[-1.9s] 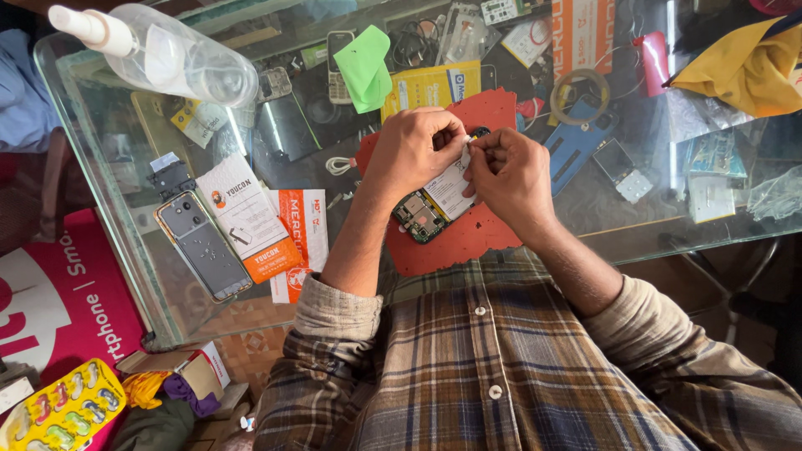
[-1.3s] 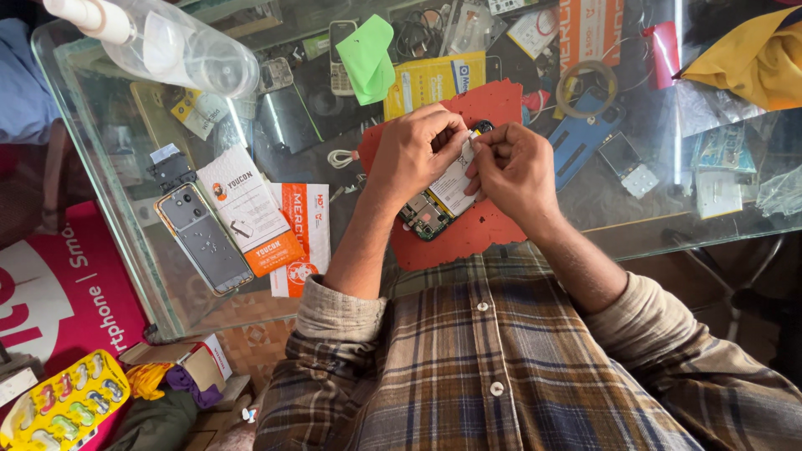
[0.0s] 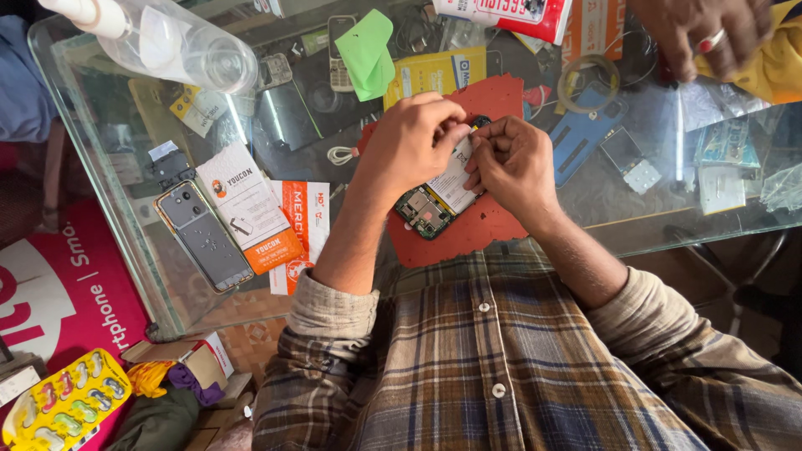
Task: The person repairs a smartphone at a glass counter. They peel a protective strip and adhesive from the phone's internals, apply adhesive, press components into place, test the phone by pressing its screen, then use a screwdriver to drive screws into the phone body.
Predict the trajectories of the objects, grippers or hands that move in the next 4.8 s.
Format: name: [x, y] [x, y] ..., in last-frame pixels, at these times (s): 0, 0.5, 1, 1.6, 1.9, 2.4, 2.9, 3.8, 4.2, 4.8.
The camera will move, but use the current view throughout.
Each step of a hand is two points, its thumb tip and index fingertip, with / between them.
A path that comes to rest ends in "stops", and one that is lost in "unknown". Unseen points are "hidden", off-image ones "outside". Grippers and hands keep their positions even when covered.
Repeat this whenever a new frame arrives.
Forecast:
thin translucent protective strip: [465, 135] [463, 139] [463, 139] [460, 139] [450, 144] [433, 152] [425, 142] [419, 155] stops
left hand: [464, 128]/[459, 123] [457, 136]/[448, 133] [457, 135]/[450, 129] [456, 133]/[449, 126] [454, 133]/[445, 127] [387, 107]/[377, 121] [428, 155]/[423, 154] [422, 160]/[419, 158] stops
right hand: [475, 140]/[475, 143] [471, 142]/[471, 143] [471, 144]/[473, 146] [467, 152]/[467, 153] [463, 158]/[462, 160] [486, 144]/[483, 145] [460, 180]/[459, 179] [442, 177]/[441, 178] stops

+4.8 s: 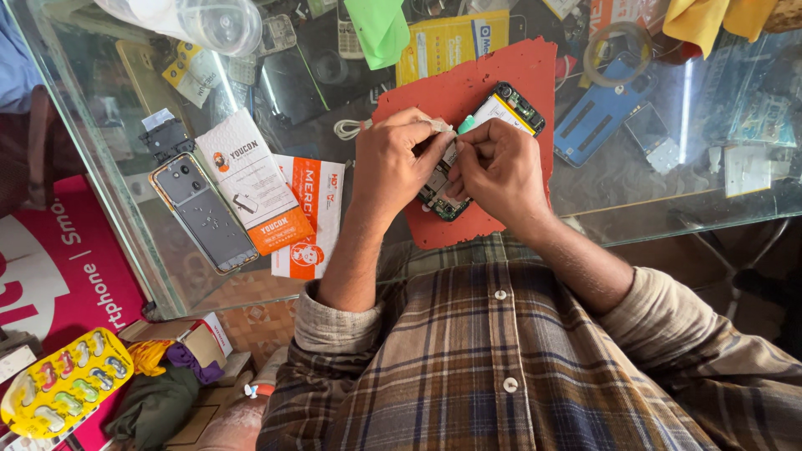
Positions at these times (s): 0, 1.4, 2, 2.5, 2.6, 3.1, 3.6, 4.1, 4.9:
thin translucent protective strip: [442, 127] [440, 130] [438, 131] [376, 98] [298, 122] hidden hidden hidden hidden
left hand: [449, 133]/[441, 130] [448, 134]/[443, 132] [449, 135]/[443, 133] [379, 124]/[383, 107] [298, 127]/[295, 101] [444, 146]/[403, 125] [479, 194]/[456, 126] [468, 191]/[479, 138] [452, 184]/[484, 143]
right hand: [460, 145]/[461, 148] [459, 152]/[458, 154] [458, 160]/[454, 162] [492, 152]/[489, 152] [540, 140]/[537, 138] [590, 79]/[591, 58] [447, 33]/[414, 11] [455, 40]/[427, 21] [535, 185]/[500, 163]

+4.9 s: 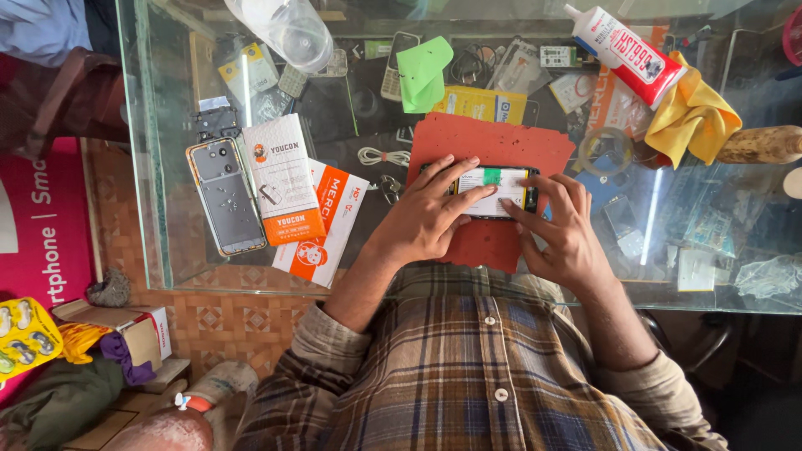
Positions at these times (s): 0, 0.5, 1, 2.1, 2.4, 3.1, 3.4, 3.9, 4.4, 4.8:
opened smartphone with white battery: [481, 192] [481, 192] [479, 191] [468, 199] [464, 199] [463, 199] [461, 199] [460, 196] [476, 193] [488, 189]
hollow phone frame: [227, 197] [227, 197] [227, 197] [225, 196] [220, 194] [231, 179] [254, 175] [306, 169] [397, 166] [385, 168]
white and orange Youcon box: [284, 180] [284, 180] [284, 180] [252, 185] [254, 186] [237, 192] [249, 191] [276, 182] [393, 198] [404, 202]
white and orange Mercury box: [321, 223] [321, 223] [321, 223] [323, 222] [324, 225] [324, 225] [324, 225] [336, 224] [422, 223] [428, 223]
left hand: [459, 214]/[494, 185] [473, 226]/[483, 189] [462, 197]/[484, 179] [266, 212]/[188, 207] [270, 212]/[188, 211] [269, 216]/[203, 200] [284, 215]/[223, 195] [320, 210]/[272, 176] [391, 219]/[367, 174] [387, 219]/[367, 180]
right hand: [527, 229]/[504, 204] [515, 225]/[523, 207] [489, 224]/[504, 164] [488, 228]/[500, 190] [487, 228]/[500, 190] [484, 227]/[498, 190] [484, 228]/[497, 190] [483, 226]/[496, 190] [492, 227]/[503, 176] [420, 247]/[445, 207]

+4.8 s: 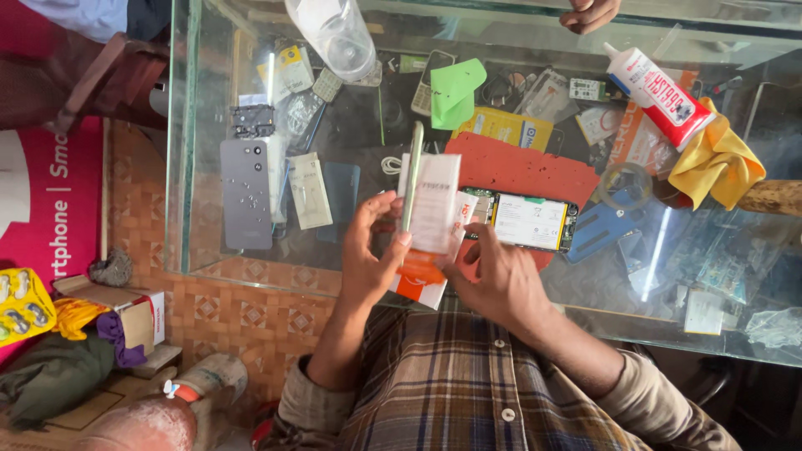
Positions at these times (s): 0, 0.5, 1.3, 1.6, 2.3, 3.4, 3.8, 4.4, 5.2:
opened smartphone with white battery: [520, 220] [520, 220] [520, 220] [520, 220] [520, 220] [514, 212] [506, 214] [458, 215] [467, 212]
hollow phone frame: [411, 183] [425, 200] [645, 195] [698, 199] [797, 286] [598, 229] [585, 236] [495, 189] [454, 223]
white and orange Youcon box: [429, 219] [463, 216] [644, 188] stops
white and orange Mercury box: [451, 244] [482, 209] [682, 157] stops
clear spray bottle: [332, 34] [332, 34] [332, 34] [331, 2] [707, 225] [702, 214] stops
left hand: [407, 235]/[392, 193] [417, 259]/[398, 205] [427, 100]/[330, 56] [375, 18]/outside [683, 257]/[704, 179] [501, 261]/[506, 158] [482, 247]/[495, 152] [441, 247]/[437, 182] [406, 220]/[407, 203]
right hand: [439, 267]/[468, 229] [483, 260]/[496, 215] [625, 212]/[612, 211] [702, 211]/[678, 200] outside/[797, 317] [603, 257]/[587, 256] [587, 216]/[574, 225] [505, 222]/[512, 214] [538, 207]/[535, 187]

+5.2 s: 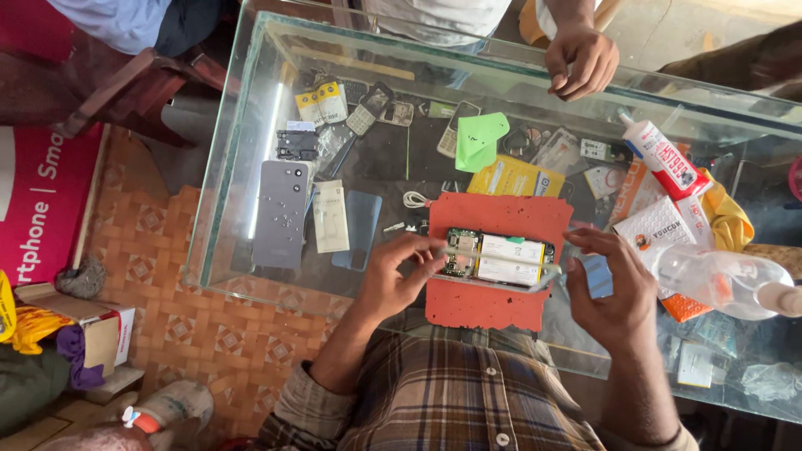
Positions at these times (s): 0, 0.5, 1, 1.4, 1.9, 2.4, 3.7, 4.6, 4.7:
hollow phone frame: [496, 268] [488, 306] [490, 302] [490, 300] [487, 301] [487, 302] stops
left hand: [441, 260]/[444, 244] [434, 308]/[440, 302] [433, 307]/[438, 302] [435, 307]/[441, 301] [433, 307]/[442, 301] [435, 308]/[443, 302] [434, 308]/[442, 302] [322, 165]/[291, 132] [328, 158]/[271, 119]
right hand: [574, 261]/[574, 241] [478, 306]/[474, 289] [490, 279]/[486, 273] [492, 283]/[483, 273] [495, 285]/[481, 275] [499, 286]/[484, 273] [497, 287]/[483, 274] [538, 269]/[525, 249] [539, 267]/[529, 245]

